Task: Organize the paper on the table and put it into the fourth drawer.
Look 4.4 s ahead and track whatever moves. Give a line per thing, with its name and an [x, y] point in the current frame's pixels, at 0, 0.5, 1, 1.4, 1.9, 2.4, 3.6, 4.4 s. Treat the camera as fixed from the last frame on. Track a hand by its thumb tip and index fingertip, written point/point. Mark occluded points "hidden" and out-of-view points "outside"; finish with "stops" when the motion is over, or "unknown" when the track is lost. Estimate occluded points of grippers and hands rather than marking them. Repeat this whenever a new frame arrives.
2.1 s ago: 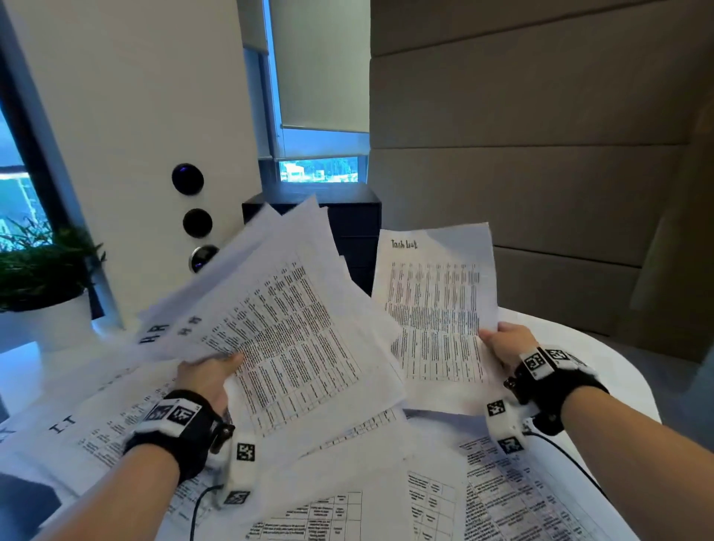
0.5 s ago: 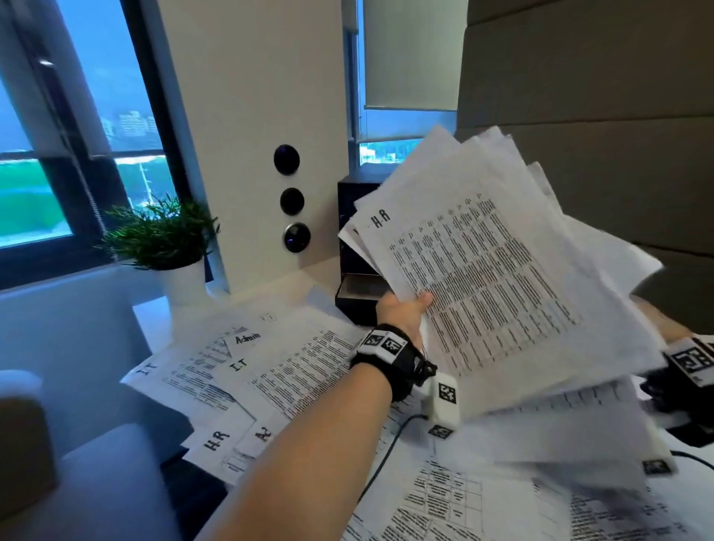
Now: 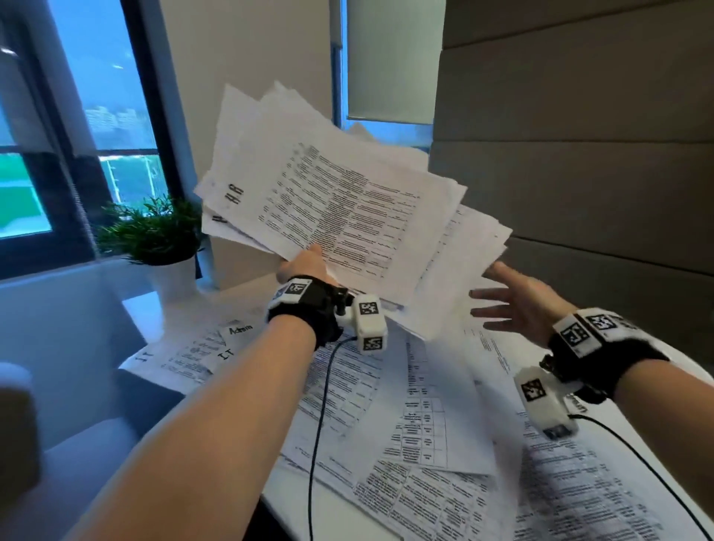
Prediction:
thick stack of printed papers: [346, 218] [292, 229] [283, 257] [246, 243] [244, 246] [292, 313] [272, 346] [379, 202]
I.T and Admin sheet pair: [368, 402] [368, 402] [327, 435] [374, 392] [413, 251] [410, 276] [314, 312] hidden
left hand: [321, 260]/[299, 247] [274, 295]/[262, 267] [260, 319]/[254, 292] [215, 275]/[213, 279] [193, 263]/[180, 266] [266, 305]/[250, 270] [279, 336]/[269, 328] [300, 228]/[286, 196]
right hand: [487, 266]/[476, 276] [384, 358]/[400, 334] [365, 412]/[393, 376] [420, 382]/[428, 370] [459, 296]/[467, 292] [476, 239]/[477, 240] [373, 362]/[377, 360] [403, 246]/[401, 237]

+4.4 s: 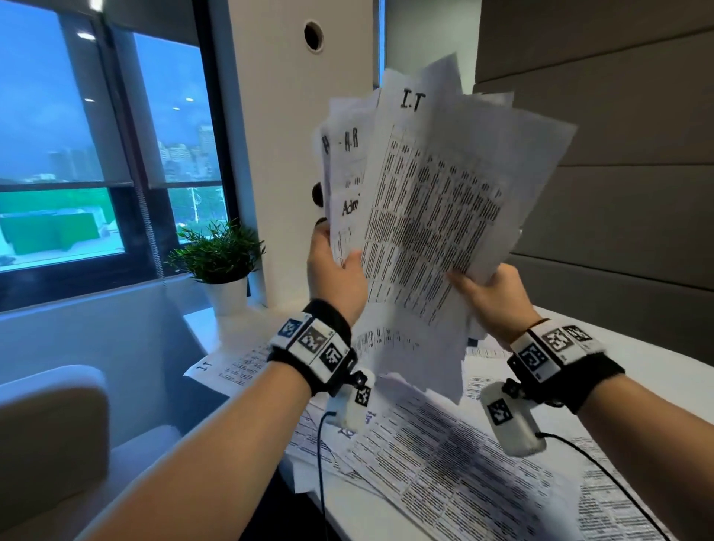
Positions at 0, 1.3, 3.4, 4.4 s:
thick stack of printed papers: [424, 229] [486, 270] [419, 357] [468, 300]
Task list and Admin sheet bunch: [452, 469] [452, 469] [301, 395] [289, 255]
left hand: [354, 252]/[342, 224] [364, 412]/[315, 406] [265, 373]/[259, 376] [239, 259]/[211, 255]
right hand: [446, 268]/[444, 260] [504, 304]/[534, 306] [459, 368]/[468, 367] [483, 318]/[499, 322]

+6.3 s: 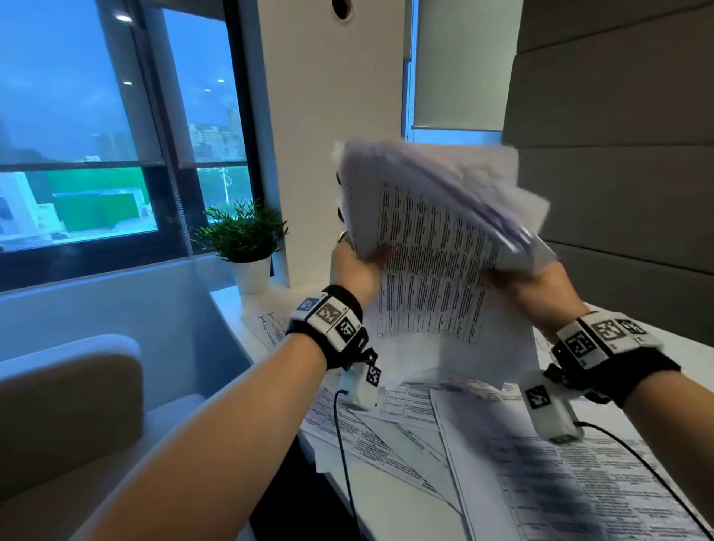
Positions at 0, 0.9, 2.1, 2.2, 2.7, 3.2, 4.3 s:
thick stack of printed papers: [435, 257] [503, 287] [483, 355] [480, 356] [527, 321] [481, 357] [432, 412]
loose bunch of I.T and Admin sheets: [379, 429] [365, 391] [341, 386] [337, 391] [348, 363] [352, 364] [319, 287]
left hand: [389, 242]/[376, 234] [378, 375]/[361, 376] [298, 379]/[286, 376] [303, 373]/[290, 375] [296, 334]/[306, 324] [307, 355]/[291, 356] [282, 322]/[274, 316]
right hand: [478, 265]/[484, 267] [544, 312]/[550, 319] [526, 341]/[543, 351] [525, 347]/[539, 357] [566, 329]/[583, 329] [533, 354]/[541, 359] [474, 387]/[486, 394]

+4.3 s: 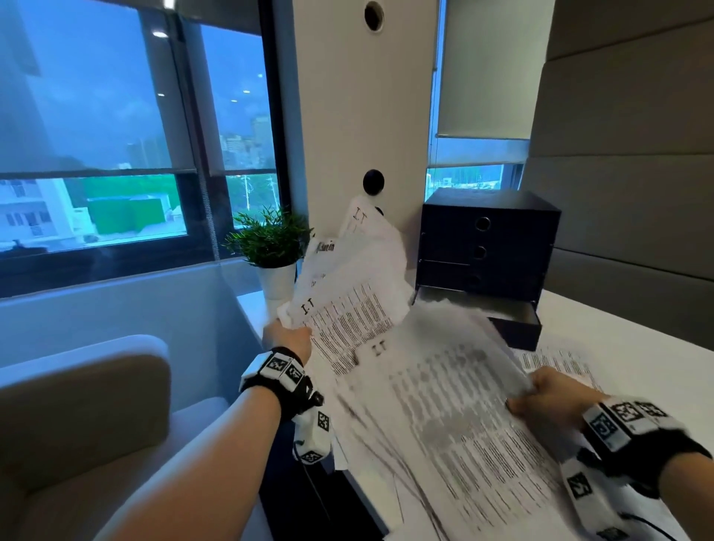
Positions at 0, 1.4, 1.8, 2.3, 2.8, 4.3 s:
thick stack of printed papers: [463, 429] [513, 282] [548, 256] [480, 260] [451, 296] [558, 282]
loose bunch of I.T and Admin sheets: [351, 296] [428, 206] [431, 252] [381, 301] [364, 267] [392, 266]
left hand: [309, 330]/[302, 324] [392, 243]/[388, 237] [384, 245]/[367, 237] [363, 281]/[355, 274] [365, 284]/[359, 278] [366, 284]/[356, 282]
right hand: [508, 405]/[522, 413] [565, 273]/[566, 270] [555, 267]/[553, 268] [526, 243]/[526, 250] [487, 292]/[490, 295] [594, 300]/[596, 302]

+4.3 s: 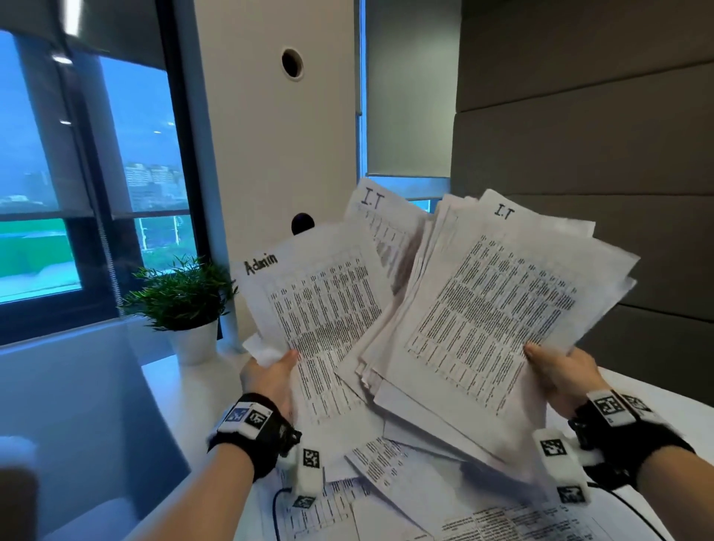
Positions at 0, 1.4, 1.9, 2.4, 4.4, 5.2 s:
thick stack of printed papers: [491, 329] hidden hidden [442, 338] [465, 233] [479, 281]
loose bunch of I.T and Admin sheets: [324, 323] [382, 382] [358, 345] [336, 299] [326, 266] [345, 271]
left hand: [295, 349]/[283, 346] [365, 396]/[358, 388] [327, 384]/[325, 373] [301, 365]/[295, 336] [303, 320]/[324, 288] [346, 328]/[337, 325]

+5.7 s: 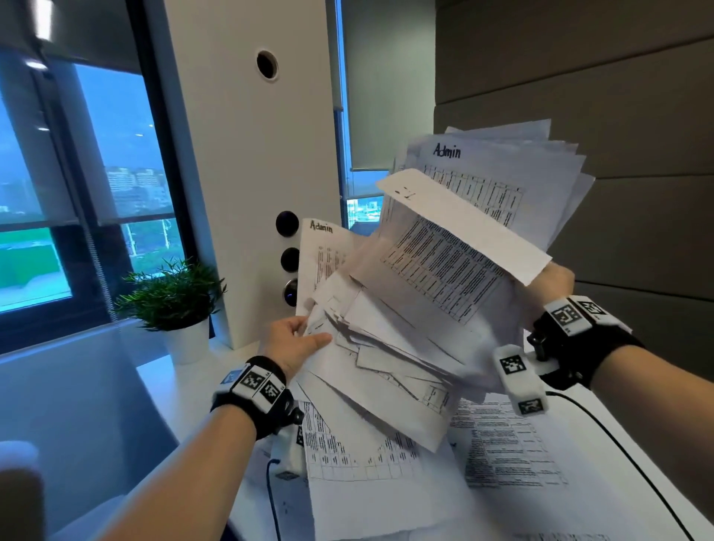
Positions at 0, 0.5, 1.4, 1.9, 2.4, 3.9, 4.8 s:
thick stack of printed papers: [446, 273] [456, 287] [400, 343] [442, 326] [412, 347] [406, 239] [405, 332]
loose bunch of I.T and Admin sheets: [326, 273] [303, 293] [331, 279] [327, 323] [332, 331] hidden hidden
left hand: [332, 337]/[324, 326] [302, 326]/[294, 319] [330, 348]/[334, 346] [320, 363]/[289, 317] [331, 356]/[339, 335] [335, 235]/[341, 229] [378, 324]/[351, 303]
right hand: [517, 267]/[518, 268] [518, 259]/[519, 271] [443, 335]/[441, 332] [493, 329]/[491, 322] [457, 317]/[458, 309] [460, 240]/[462, 248] [449, 290]/[462, 266]

